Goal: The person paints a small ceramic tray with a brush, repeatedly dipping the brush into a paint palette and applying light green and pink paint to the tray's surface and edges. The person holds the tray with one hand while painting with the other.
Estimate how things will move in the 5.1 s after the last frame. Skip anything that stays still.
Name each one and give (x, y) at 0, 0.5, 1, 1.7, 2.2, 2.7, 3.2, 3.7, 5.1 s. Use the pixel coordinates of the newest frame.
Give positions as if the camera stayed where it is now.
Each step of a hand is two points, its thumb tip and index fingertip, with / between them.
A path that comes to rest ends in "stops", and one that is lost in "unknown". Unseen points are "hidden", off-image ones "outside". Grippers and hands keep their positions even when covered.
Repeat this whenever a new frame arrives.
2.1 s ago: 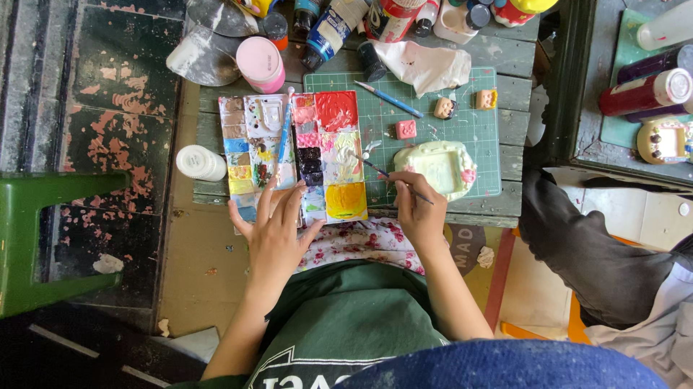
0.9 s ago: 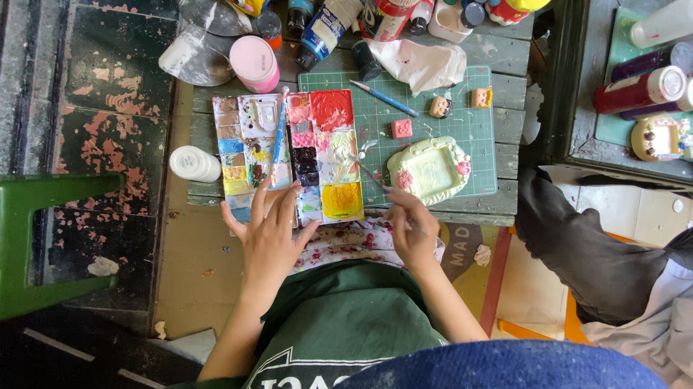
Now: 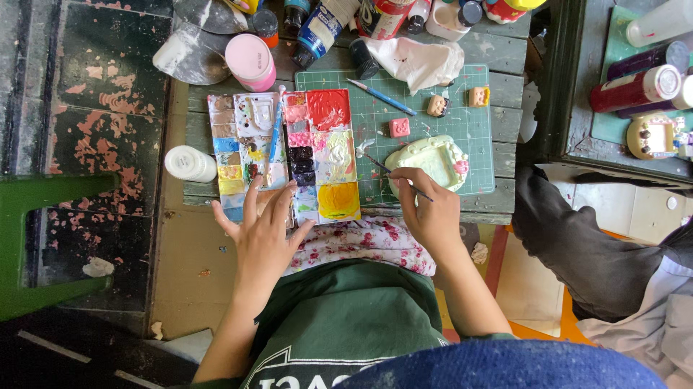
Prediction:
thin dark paintbrush: (398, 177) (428, 152) (388, 152) (376, 173) (411, 164) (405, 156) (414, 173) (384, 165) (376, 217)
right hand: (401, 179)/(395, 174) (429, 146)/(427, 171) (401, 147)/(390, 153) (385, 182)/(380, 176) (413, 163)/(406, 165) (409, 157)/(403, 155) (438, 165)/(425, 170) (395, 165)/(388, 162) (388, 217)/(381, 216)

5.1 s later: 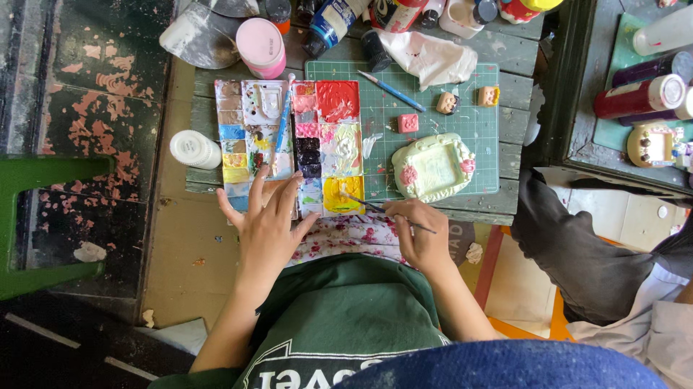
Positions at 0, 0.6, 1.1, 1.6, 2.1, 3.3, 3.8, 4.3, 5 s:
thin dark paintbrush: (388, 213) (432, 183) (386, 174) (379, 174) (380, 182) (386, 180) (396, 179) (390, 173) (390, 170)
right hand: (400, 214)/(393, 213) (440, 178)/(429, 179) (396, 174)/(389, 170) (390, 178)/(384, 176) (387, 183)/(383, 181) (393, 181)/(389, 177) (398, 177)/(393, 175) stops

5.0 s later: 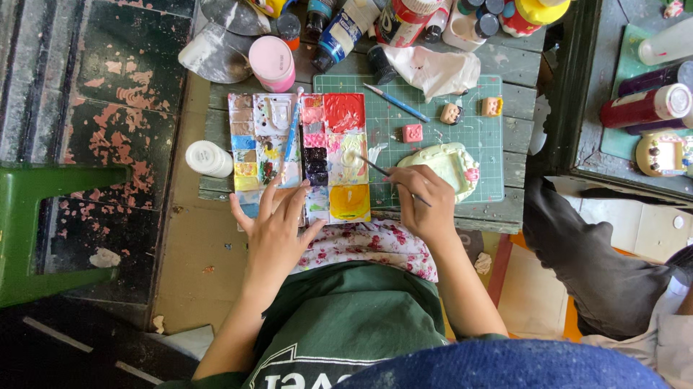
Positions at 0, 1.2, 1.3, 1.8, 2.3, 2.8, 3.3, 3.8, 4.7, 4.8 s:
thin dark paintbrush: (391, 178) (399, 180) (398, 177) (395, 176) (389, 189) (391, 186) (392, 188) (402, 186) (404, 185) (399, 176)

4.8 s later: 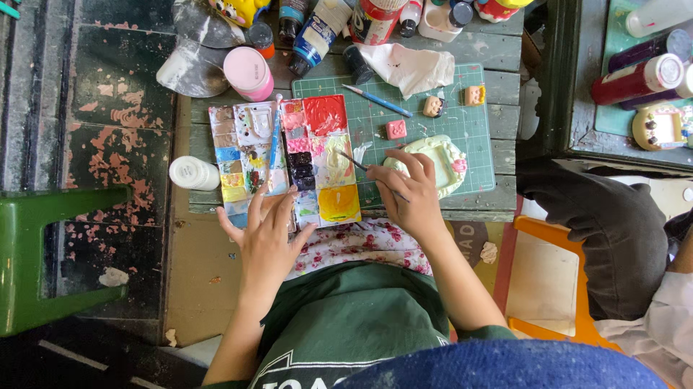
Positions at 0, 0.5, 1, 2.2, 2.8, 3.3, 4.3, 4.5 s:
thin dark paintbrush: (372, 175) (372, 179) (377, 174) (363, 184) (434, 182) (475, 180) (480, 173) (500, 169)
left hand: (314, 222)/(292, 192) (309, 223)/(288, 193) (307, 223)/(285, 193) (304, 224)/(282, 194) (307, 223)/(286, 194) (375, 222)/(358, 185) (425, 202)/(399, 160) (424, 202)/(398, 161)
right hand: (379, 180)/(373, 172) (379, 180)/(372, 176) (386, 175)/(374, 172) (374, 189)/(363, 184) (430, 184)/(428, 180) (488, 180)/(479, 178) (494, 171)/(483, 171) (512, 167)/(501, 165)

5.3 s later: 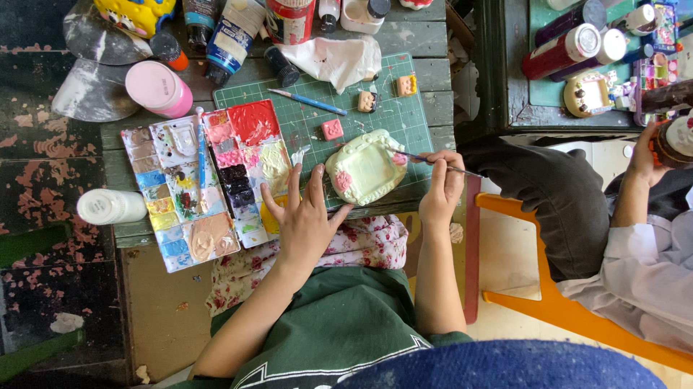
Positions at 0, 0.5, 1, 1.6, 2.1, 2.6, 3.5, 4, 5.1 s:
thin dark paintbrush: (431, 162) (417, 179) (383, 197) (412, 190) (427, 175) (409, 174) (373, 180) (360, 165) (348, 162)
left hand: (352, 208)/(315, 169) (351, 206)/(315, 169) (351, 204)/(315, 168) (352, 204)/(316, 169) (348, 206)/(313, 170) (346, 206)/(310, 170) (330, 206)/(297, 171) (324, 208)/(289, 172) (324, 209)/(289, 174)
right hand: (440, 160)/(431, 160) (421, 178)/(416, 177) (382, 190)/(381, 191) (411, 178)/(406, 178) (430, 173)/(426, 169) (409, 170)/(407, 168) (366, 175)/(365, 169) (341, 156)/(347, 152) (337, 160)/(342, 156)

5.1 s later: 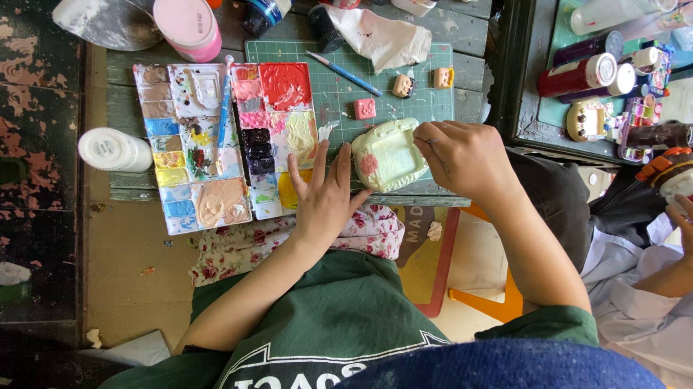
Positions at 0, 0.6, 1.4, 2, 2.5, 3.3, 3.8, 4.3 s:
thin dark paintbrush: (430, 146) (440, 147) (442, 139) (449, 123) (442, 142) (460, 141) (467, 147) (465, 148)
right hand: (417, 142)/(424, 139) (424, 132)/(429, 129) (428, 130)/(431, 126) (433, 126)/(437, 125) (444, 137)/(442, 141) (473, 134)/(464, 136) (482, 138)/(473, 140) (476, 144)/(469, 145)

